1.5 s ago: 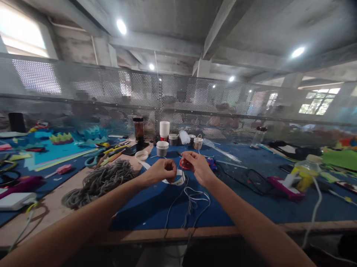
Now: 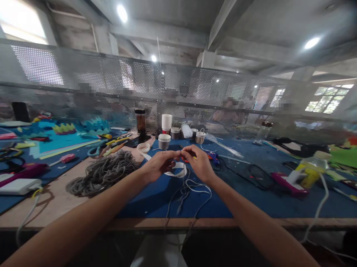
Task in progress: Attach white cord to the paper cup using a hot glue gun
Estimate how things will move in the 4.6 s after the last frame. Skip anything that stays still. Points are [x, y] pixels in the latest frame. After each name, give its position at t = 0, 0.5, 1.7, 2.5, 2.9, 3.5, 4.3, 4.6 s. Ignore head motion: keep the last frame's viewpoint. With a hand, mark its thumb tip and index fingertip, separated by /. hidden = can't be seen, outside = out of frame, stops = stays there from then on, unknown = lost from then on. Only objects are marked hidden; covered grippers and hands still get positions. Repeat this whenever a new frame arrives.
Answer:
left hand: [180, 153]/[180, 156] [179, 156]/[178, 160] [180, 158]/[179, 159] [178, 157]/[177, 160] [178, 161]/[177, 163] [178, 158]/[177, 159] stops
right hand: [184, 152]/[183, 154] [183, 153]/[181, 154] [183, 154]/[181, 156] [182, 157]/[181, 158] [181, 157]/[181, 158] [181, 161]/[180, 161] [181, 156]/[179, 156] [181, 155]/[180, 156]

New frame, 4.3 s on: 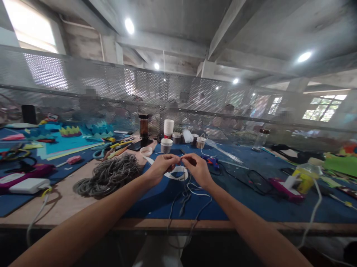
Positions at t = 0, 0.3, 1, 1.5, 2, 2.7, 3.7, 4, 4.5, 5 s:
right hand: [184, 159]/[182, 159] [184, 158]/[183, 160] [192, 151]/[191, 152] [188, 155]/[187, 155] [185, 158]/[184, 158] [184, 159]/[182, 160] [183, 162]/[182, 163] [182, 165]/[181, 165] [184, 159]/[182, 162] [181, 166]/[180, 165]

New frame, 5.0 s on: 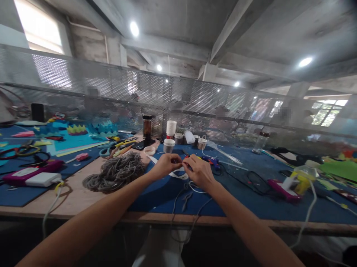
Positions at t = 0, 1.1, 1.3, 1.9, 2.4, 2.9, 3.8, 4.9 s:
grey-white cord: [189, 185] [190, 184] [191, 184] [190, 183] [191, 186] [190, 190] stops
left hand: [184, 165]/[182, 166] [186, 168]/[185, 169] [187, 167]/[185, 168] [186, 159]/[185, 162] [182, 165]/[186, 171] [185, 169]/[186, 172] [183, 178]/[186, 184] [184, 178]/[186, 178]
right hand: [185, 164]/[183, 164] [185, 161]/[185, 162] [186, 159]/[186, 161] [187, 157]/[186, 158] [187, 161]/[186, 161] [187, 164]/[184, 165] [189, 170]/[186, 170] [189, 171]/[186, 170]

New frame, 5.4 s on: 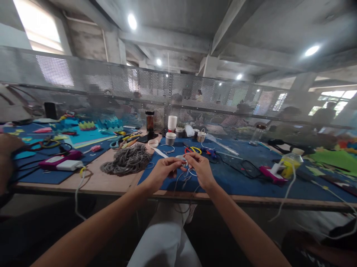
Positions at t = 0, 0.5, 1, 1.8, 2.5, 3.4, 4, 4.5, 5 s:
left hand: [183, 162]/[185, 163] [183, 166]/[186, 166] [183, 165]/[185, 166] [183, 168]/[181, 172] [183, 169]/[186, 172] [183, 169]/[185, 172] [183, 171]/[185, 174] [182, 170]/[184, 174] [183, 166]/[184, 168]

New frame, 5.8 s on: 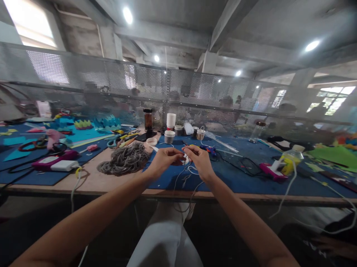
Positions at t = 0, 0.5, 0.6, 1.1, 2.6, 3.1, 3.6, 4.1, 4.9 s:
left hand: [185, 155]/[184, 156] [188, 143]/[187, 145] [188, 142]/[187, 144] [186, 146]/[186, 148] [184, 144]/[183, 146] [183, 144]/[182, 147] [184, 142]/[184, 145] [185, 149]/[185, 152] [185, 149]/[186, 150]
right hand: [186, 149]/[183, 149] [188, 139]/[185, 140] [189, 138]/[186, 139] [187, 142]/[185, 143] [183, 147]/[180, 151] [183, 147]/[181, 151] [185, 145]/[182, 148] [188, 142]/[185, 143] [189, 142]/[186, 143]

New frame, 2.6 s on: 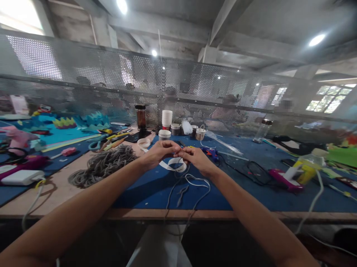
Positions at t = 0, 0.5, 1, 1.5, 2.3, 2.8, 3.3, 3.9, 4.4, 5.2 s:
left hand: [180, 149]/[179, 151] [179, 149]/[178, 152] [179, 146]/[180, 149] [181, 155]/[182, 159] [182, 155]/[183, 156] [182, 153]/[183, 155] [183, 153]/[182, 154] [183, 153]/[183, 156] [181, 152]/[184, 156] [179, 148]/[181, 150]
right hand: [179, 153]/[175, 157] [179, 153]/[176, 157] [181, 150]/[178, 153] [185, 146]/[182, 147] [186, 146]/[183, 147] [185, 147]/[182, 148] [184, 148]/[182, 148] [183, 148]/[183, 150] [184, 147]/[184, 147] [179, 154]/[175, 157]

